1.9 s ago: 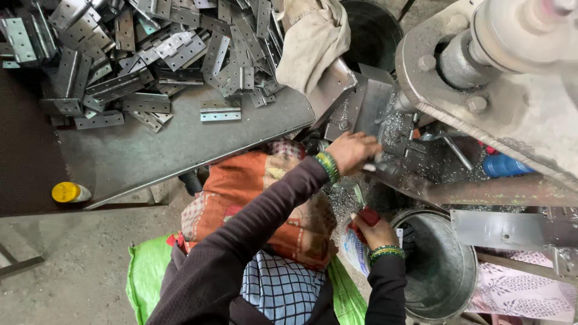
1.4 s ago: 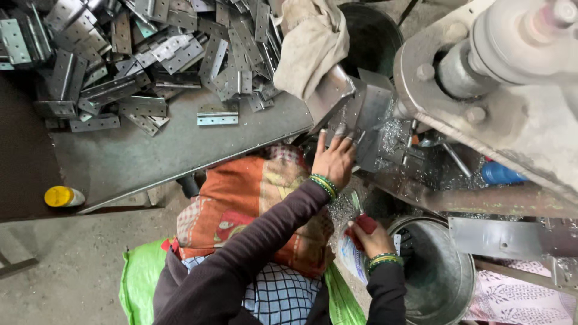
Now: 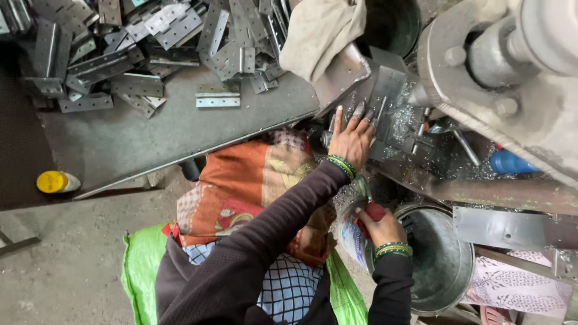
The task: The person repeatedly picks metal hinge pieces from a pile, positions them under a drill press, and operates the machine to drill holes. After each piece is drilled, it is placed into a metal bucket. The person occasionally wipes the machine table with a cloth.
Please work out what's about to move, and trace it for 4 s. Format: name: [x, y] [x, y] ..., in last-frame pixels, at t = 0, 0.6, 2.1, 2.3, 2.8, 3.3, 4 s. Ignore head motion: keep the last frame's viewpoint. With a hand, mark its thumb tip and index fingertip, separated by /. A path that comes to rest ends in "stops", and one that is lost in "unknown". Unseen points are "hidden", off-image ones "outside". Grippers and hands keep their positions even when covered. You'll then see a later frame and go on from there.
crank lever with red-wrapped handle: [372, 208] [372, 208] [365, 210] [360, 220] stops
steel hinge: [375, 117] [380, 106] [399, 234] stops
left hand: [366, 139]/[372, 120] [371, 126]/[374, 111] [361, 152]/[367, 132] [320, 174]/[330, 154] [266, 163]/[265, 148] [263, 161]/[261, 152] [254, 169]/[253, 160]
right hand: [360, 215]/[375, 217] [359, 215]/[369, 221] [352, 213]/[376, 209] [337, 213]/[365, 197] [311, 256]/[324, 243] [316, 260]/[325, 258] [339, 265]/[344, 257]

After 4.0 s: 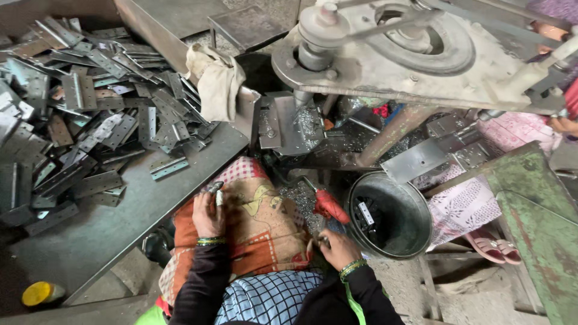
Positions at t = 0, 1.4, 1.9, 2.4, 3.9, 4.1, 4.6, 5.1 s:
left hand: [218, 198]/[213, 191] [224, 199]/[217, 191] [222, 187]/[214, 179] [218, 188]/[212, 186] [181, 184]/[162, 172] [181, 181]/[159, 169] [160, 180]/[147, 176] [167, 180]/[152, 179]
right hand: [322, 244]/[322, 236] [245, 216]/[246, 205] unknown

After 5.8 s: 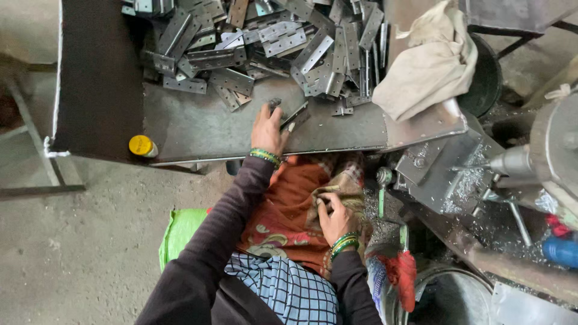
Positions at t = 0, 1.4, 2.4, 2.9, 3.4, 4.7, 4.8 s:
crank lever with red-wrapped handle: [405, 260] [400, 255] [408, 258] [419, 257] [418, 257] [407, 257] [396, 254]
steel hinge: [294, 116] [446, 175] [443, 173] [451, 168] [453, 160] [461, 147] [462, 147]
left hand: [289, 129]/[280, 111] [429, 197]/[438, 174] [427, 195]/[433, 180] [428, 191]/[441, 172] [432, 180]/[439, 168] [444, 160]/[455, 149] [443, 162]/[453, 151]
right hand: [319, 201]/[322, 196] [384, 251]/[403, 256] [389, 260]/[397, 268] [401, 261]/[407, 272] [399, 262]/[404, 269] [392, 256]/[399, 262] [383, 248]/[392, 253]

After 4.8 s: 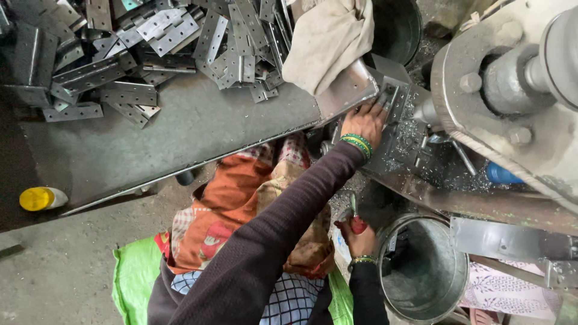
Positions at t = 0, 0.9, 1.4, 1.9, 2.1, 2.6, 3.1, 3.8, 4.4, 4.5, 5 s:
steel hinge: [389, 103] [387, 182] [384, 152] [375, 136] [374, 134] [377, 134] [381, 125] [384, 113] [385, 106] stops
left hand: [377, 121]/[385, 108] [365, 176]/[380, 165] [377, 183]/[381, 154] [366, 161]/[373, 134] [367, 157]/[374, 134] [362, 157]/[371, 134] [372, 149]/[378, 130] [372, 144]/[376, 126] [379, 137]/[380, 122] [375, 140]/[377, 122] [376, 144]/[377, 130]
right hand: [345, 219]/[356, 220] [353, 225]/[361, 228] [353, 222]/[357, 225] [354, 226]/[368, 222] [347, 221]/[363, 221] [343, 223]/[355, 223] [348, 220]/[363, 221] [343, 224]/[356, 224] [347, 221]/[359, 223] [350, 220]/[359, 221] [342, 219]/[353, 221]

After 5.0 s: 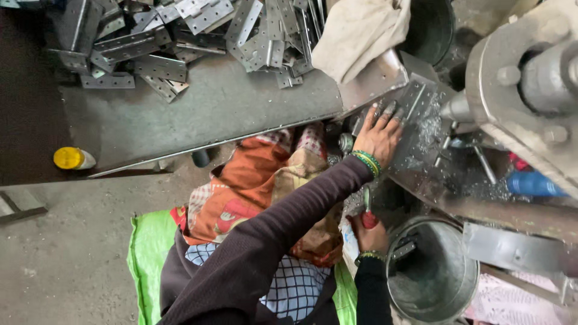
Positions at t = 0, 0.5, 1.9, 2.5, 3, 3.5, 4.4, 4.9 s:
steel hinge: [411, 102] [409, 113] hidden hidden hidden hidden hidden hidden
steel hinge: hidden hidden hidden [175, 105] [181, 108] [180, 107] [187, 104] [207, 133]
left hand: [397, 140]/[399, 126] [405, 145]/[403, 120] [166, 91]/[154, 82] [181, 121]/[166, 100] [193, 129]/[176, 108] [191, 127]/[180, 110] [175, 112]/[175, 106] [195, 134]/[190, 126]
right hand: [353, 213]/[364, 218] [364, 217]/[382, 219] [353, 207]/[362, 212] [356, 212]/[365, 214] [358, 213]/[370, 218] stops

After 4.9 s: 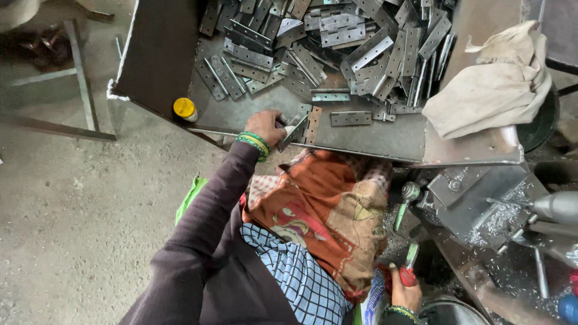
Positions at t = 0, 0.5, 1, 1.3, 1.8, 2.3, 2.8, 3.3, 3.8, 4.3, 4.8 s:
crank lever with red-wrapped handle: [407, 273] [406, 273] [403, 273] [401, 271] [400, 272] [413, 279] [422, 282] [422, 280] [415, 278] [404, 276] [418, 278]
steel hinge: [293, 132] [301, 133] [303, 140] [370, 151] [465, 209] [476, 200] [482, 195] [487, 191] [493, 182] [496, 181] [458, 236]
left hand: [284, 129]/[281, 120] [291, 130]/[284, 122] [300, 134]/[289, 127] [354, 151]/[353, 138] [446, 216]/[460, 195] [460, 215]/[476, 196] [460, 215]/[476, 199] [464, 205]/[478, 191] [474, 198]/[483, 186] [477, 185]/[492, 179] [435, 232]/[455, 230]
right hand: [391, 264]/[402, 273] [391, 265]/[403, 277] [390, 265]/[401, 275] [388, 266]/[396, 275] [390, 267]/[399, 274] [398, 273]/[413, 282] [405, 280]/[412, 290] [405, 280]/[414, 293] [400, 272]/[397, 284] [394, 269]/[401, 272] [405, 271]/[412, 278]

